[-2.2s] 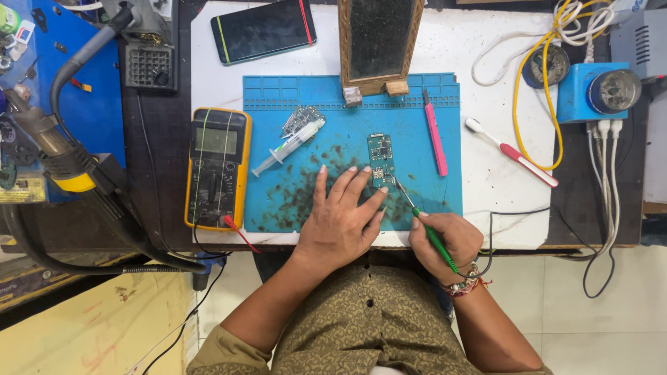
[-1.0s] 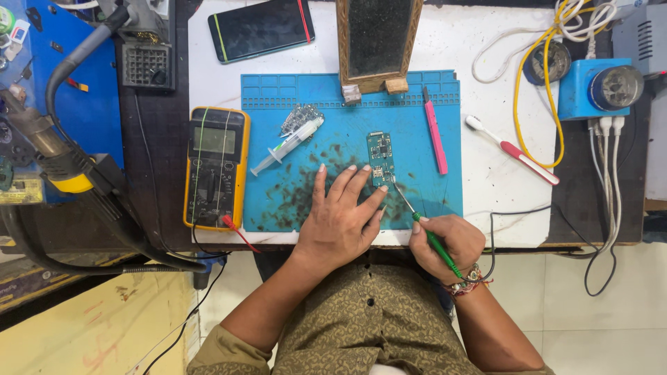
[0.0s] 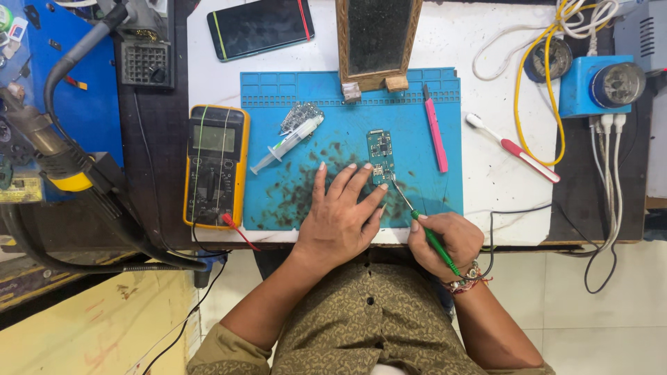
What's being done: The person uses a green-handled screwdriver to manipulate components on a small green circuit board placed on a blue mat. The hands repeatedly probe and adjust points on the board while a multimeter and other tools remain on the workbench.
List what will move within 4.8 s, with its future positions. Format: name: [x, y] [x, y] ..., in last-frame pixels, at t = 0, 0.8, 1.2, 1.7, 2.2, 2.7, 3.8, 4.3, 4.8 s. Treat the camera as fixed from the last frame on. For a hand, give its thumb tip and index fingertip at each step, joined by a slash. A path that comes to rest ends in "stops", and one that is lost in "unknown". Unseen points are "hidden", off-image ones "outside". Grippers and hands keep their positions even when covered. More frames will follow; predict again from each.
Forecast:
left hand: [380, 212]/[382, 185] [380, 213]/[382, 186] [379, 213]/[381, 186] [389, 195]/[372, 150] [380, 219]/[375, 195] stops
right hand: [417, 219]/[425, 218] [416, 218]/[423, 216] [416, 219]/[422, 217] [427, 219]/[437, 213] [413, 224]/[423, 220] stops

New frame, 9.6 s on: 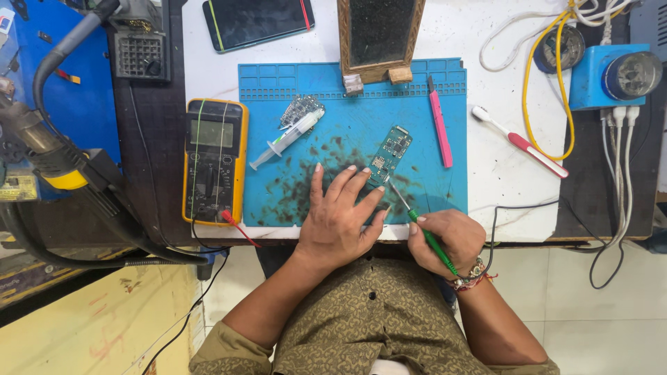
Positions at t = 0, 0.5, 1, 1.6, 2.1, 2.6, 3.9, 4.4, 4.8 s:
green-handled screwdriver-like soldering tool: [426, 232] [428, 231] [426, 235] [428, 235] [425, 234] [424, 231] [426, 231] [452, 224] outside
right hand: [416, 221]/[423, 219] [417, 218]/[425, 217] [415, 221]/[422, 221] [417, 222]/[423, 222] [413, 221]/[420, 221] [412, 221]/[420, 219] [414, 219]/[422, 217] [441, 210]/[451, 207] [664, 171]/[661, 167]

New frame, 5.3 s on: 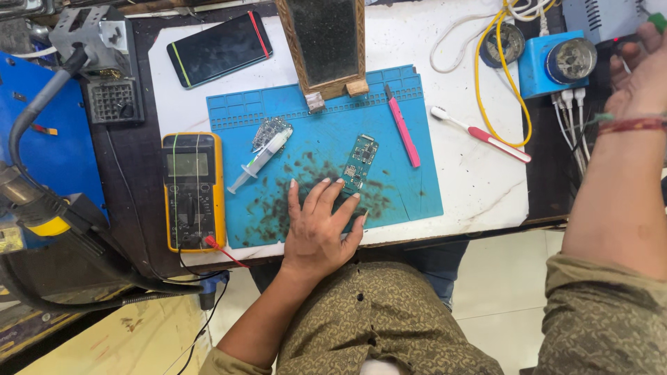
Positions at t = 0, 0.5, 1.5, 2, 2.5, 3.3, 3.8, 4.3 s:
green-handled screwdriver-like soldering tool: [657, 21] [652, 9] [605, 103] [474, 196] [414, 218] stops
small green circuit board: [360, 164] [360, 164] [360, 160] [355, 170] [354, 177] stops
left hand: [360, 219]/[354, 196] [360, 220]/[353, 197] [340, 193]/[372, 162] [361, 189]/[346, 158] [357, 195]/[354, 178] stops
right hand: outside/[662, 1] outside [617, 121]/[614, 111] [471, 192]/[478, 183] [402, 210]/[406, 202] [394, 210]/[400, 206] stops

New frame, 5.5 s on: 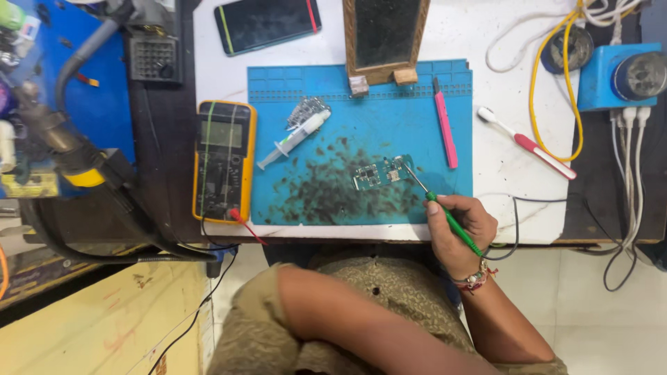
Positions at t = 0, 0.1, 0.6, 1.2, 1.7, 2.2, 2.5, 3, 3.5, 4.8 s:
green-handled screwdriver-like soldering tool: [446, 214] [445, 215] [439, 219] [429, 216] stops
left hand: outside/[493, 374] outside outside [384, 199]/[383, 169] stops
right hand: [435, 205]/[442, 201] [435, 205]/[442, 201] [427, 208]/[434, 201] [416, 204]/[425, 202] stops

